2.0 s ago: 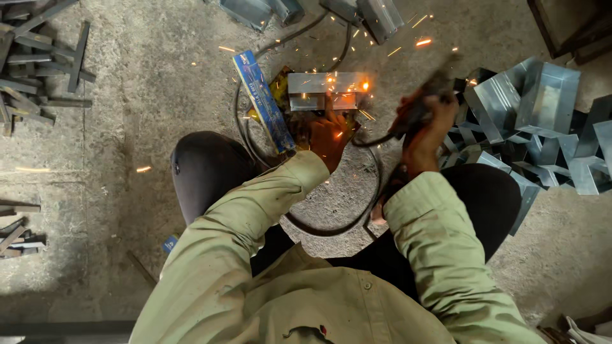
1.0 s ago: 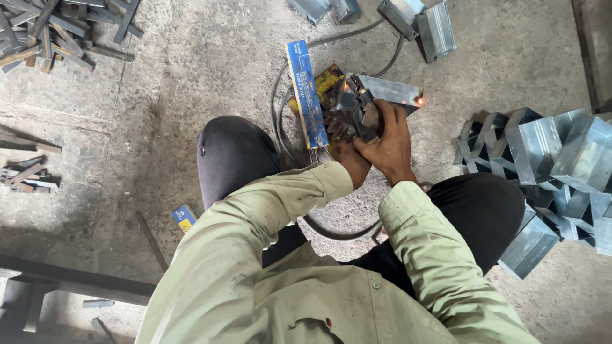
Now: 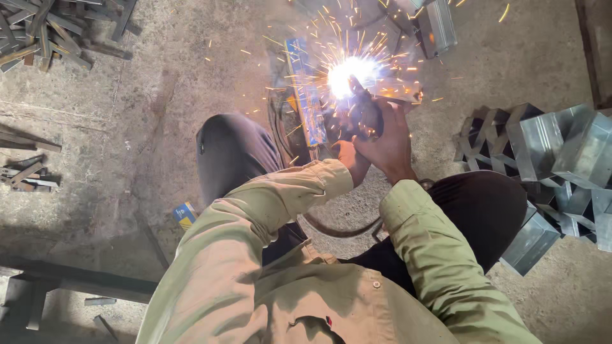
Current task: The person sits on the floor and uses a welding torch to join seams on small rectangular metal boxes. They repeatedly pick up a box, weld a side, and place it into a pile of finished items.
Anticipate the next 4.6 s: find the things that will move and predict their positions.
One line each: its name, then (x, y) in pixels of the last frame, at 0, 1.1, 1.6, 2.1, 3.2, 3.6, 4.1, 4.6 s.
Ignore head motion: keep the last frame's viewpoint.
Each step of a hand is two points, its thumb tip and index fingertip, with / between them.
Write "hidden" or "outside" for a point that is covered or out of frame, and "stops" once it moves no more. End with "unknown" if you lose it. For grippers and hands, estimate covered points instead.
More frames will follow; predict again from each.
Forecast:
welding electrode holder: (364, 107) (522, 127) (541, 124) (560, 106) (414, 99) (407, 94) (407, 103) (406, 93)
rectangular metal box: (382, 96) (361, 82) hidden hidden hidden hidden hidden hidden
rectangular metal box: (514, 196) (514, 196) (514, 196) (511, 186) (373, 73) (361, 68) stops
left hand: (359, 161)/(360, 155) (359, 68)/(361, 63) (429, 19)/(434, 6) (461, 165)/(470, 167) (347, 91)/(358, 47) (311, 23)/(314, 6) stops
right hand: (355, 138)/(374, 100) (486, 135)/(537, 128) (510, 128)/(554, 123) (522, 125)/(581, 109) (389, 116)/(428, 94) (384, 112)/(423, 85) (383, 108)/(415, 92) (383, 104)/(415, 89)

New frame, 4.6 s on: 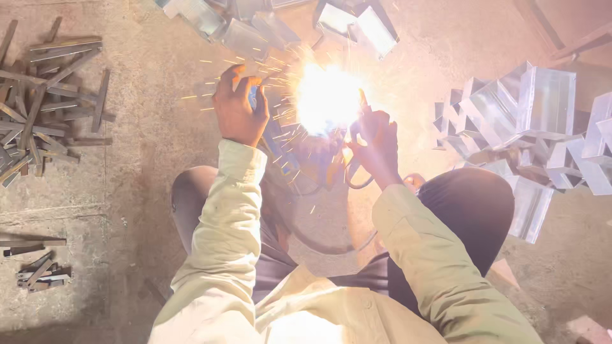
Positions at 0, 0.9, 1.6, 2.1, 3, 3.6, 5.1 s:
welding electrode holder: (366, 122) (350, 123) (305, 136) (304, 136) (394, 119) (387, 123) (378, 123)
rectangular metal box: (312, 122) (312, 122) (312, 122) (312, 122) (313, 91) (324, 130) (323, 112)
left hand: (260, 92)/(257, 82) (242, 80)/(239, 70) (214, 84)/(207, 73) (215, 83)/(209, 74) (318, 110)/(323, 100) (308, 114)/(309, 108) (335, 141)/(327, 138)
right hand: (349, 137)/(373, 116) (335, 143)/(361, 110) (300, 159)/(313, 122) (296, 159)/(309, 123) (374, 137)/(409, 112) (365, 135)/(402, 117) (367, 134)/(388, 121)

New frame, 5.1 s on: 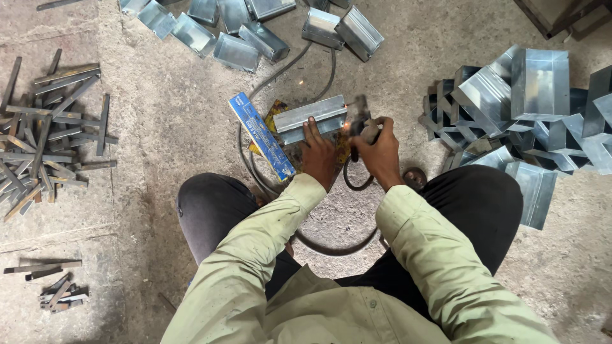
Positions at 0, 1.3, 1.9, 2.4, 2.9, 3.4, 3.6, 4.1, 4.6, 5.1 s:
welding electrode holder: (364, 126) (368, 128) (380, 120) (320, 141) (306, 145) (309, 142) (308, 144) (331, 123) (418, 104) (451, 126)
rectangular metal box: (310, 119) (312, 122) (317, 120) (321, 123) (320, 122) (323, 121) (324, 122) (300, 133) (295, 39) outside
left hand: (326, 147)/(318, 144) (336, 149)/(326, 144) (353, 141)/(337, 127) (348, 152)/(350, 152) (324, 153)/(343, 142) (326, 155)/(340, 146) (326, 156)/(339, 147) (346, 157)/(338, 140) (276, 44)/(275, 41) (441, 110)/(443, 106)
right hand: (354, 138)/(374, 124) (355, 147)/(376, 118) (364, 137)/(392, 113) (319, 163)/(326, 127) (307, 168)/(309, 131) (308, 165)/(309, 132) (308, 166)/(310, 132) (326, 143)/(339, 112) (401, 124)/(433, 99) (447, 138)/(465, 117)

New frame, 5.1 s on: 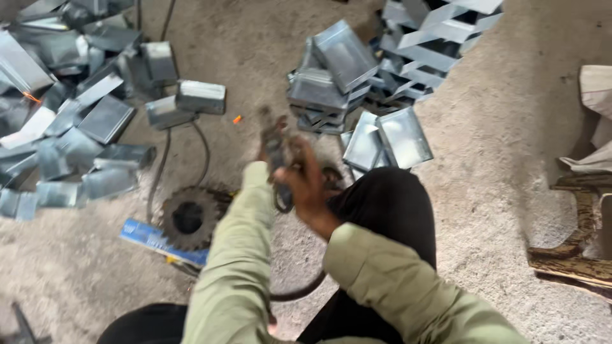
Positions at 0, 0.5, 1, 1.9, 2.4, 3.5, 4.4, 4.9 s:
welding electrode holder: (277, 155) (308, 124) (312, 140) (242, 159) (222, 173) (222, 182) (218, 184) (215, 183)
rectangular metal box: (344, 54) (347, 51) (258, 88) (180, 204) (168, 227) stops
left hand: (292, 120)/(292, 115) (345, 77)/(344, 71) (255, 100)/(246, 91) (196, 229)/(175, 197) (168, 236)/(153, 211) (225, 239)/(217, 219) (251, 257)/(244, 236) (253, 254)/(244, 237)
right hand: (279, 169)/(284, 139) (299, 147)/(318, 107) (315, 133)/(326, 114) (230, 172)/(243, 149) (217, 189)/(231, 155) (218, 200)/(221, 168) (216, 202)/(215, 169) (214, 201)/(212, 169)

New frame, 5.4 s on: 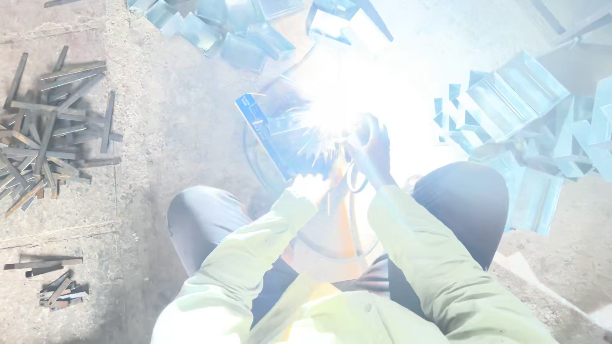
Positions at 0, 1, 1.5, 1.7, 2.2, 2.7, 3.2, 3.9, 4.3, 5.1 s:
welding electrode holder: (360, 132) (331, 141) (295, 152) (294, 151) (294, 153) (332, 131) (370, 108) (369, 118) (364, 123) (356, 131)
rectangular metal box: (304, 124) (304, 124) (304, 124) (304, 124) (304, 124) (302, 127) (301, 130) (302, 111) (311, 110) (307, 114)
left hand: (316, 197)/(326, 185) (353, 209)/(353, 208) (360, 174)/(359, 163) (361, 172)/(359, 156) (359, 171)/(355, 156) (357, 178)/(357, 169) (316, 122)/(317, 101) (301, 105)/(298, 91) (305, 111)/(308, 103) (315, 141)/(311, 134)
right hand: (344, 144)/(355, 122) (325, 163)/(340, 124) (293, 175)/(297, 136) (295, 173)/(299, 135) (291, 174)/(297, 137) (298, 168)/(301, 131) (359, 127)/(383, 101) (354, 131)/(382, 108) (345, 136)/(372, 111) (342, 152)/(365, 115)

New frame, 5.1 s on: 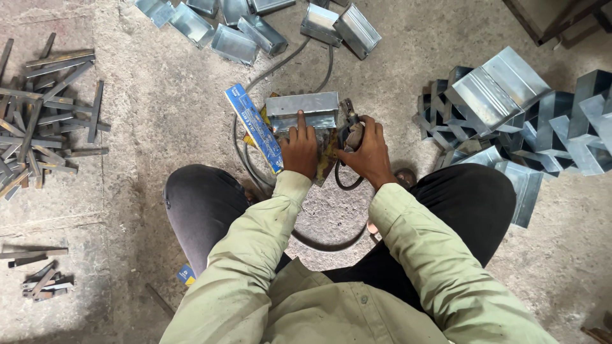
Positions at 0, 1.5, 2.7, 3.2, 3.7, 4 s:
welding electrode holder: (352, 131) (345, 120) (298, 128) (306, 120) (370, 89) (415, 103)
rectangular metal box: (303, 112) (300, 114) (316, 106) (306, 117) (301, 109) (294, 49)
left hand: (309, 139)/(306, 132) (319, 142)/(314, 130) (330, 140)/(328, 133) (326, 143)/(320, 137) (302, 107)/(307, 94) (278, 53)/(277, 41)
right hand: (337, 151)/(361, 115) (336, 142)/(355, 108) (295, 153)/(299, 115) (302, 140)/(307, 114) (360, 106)/(383, 78) (405, 115)/(427, 93)

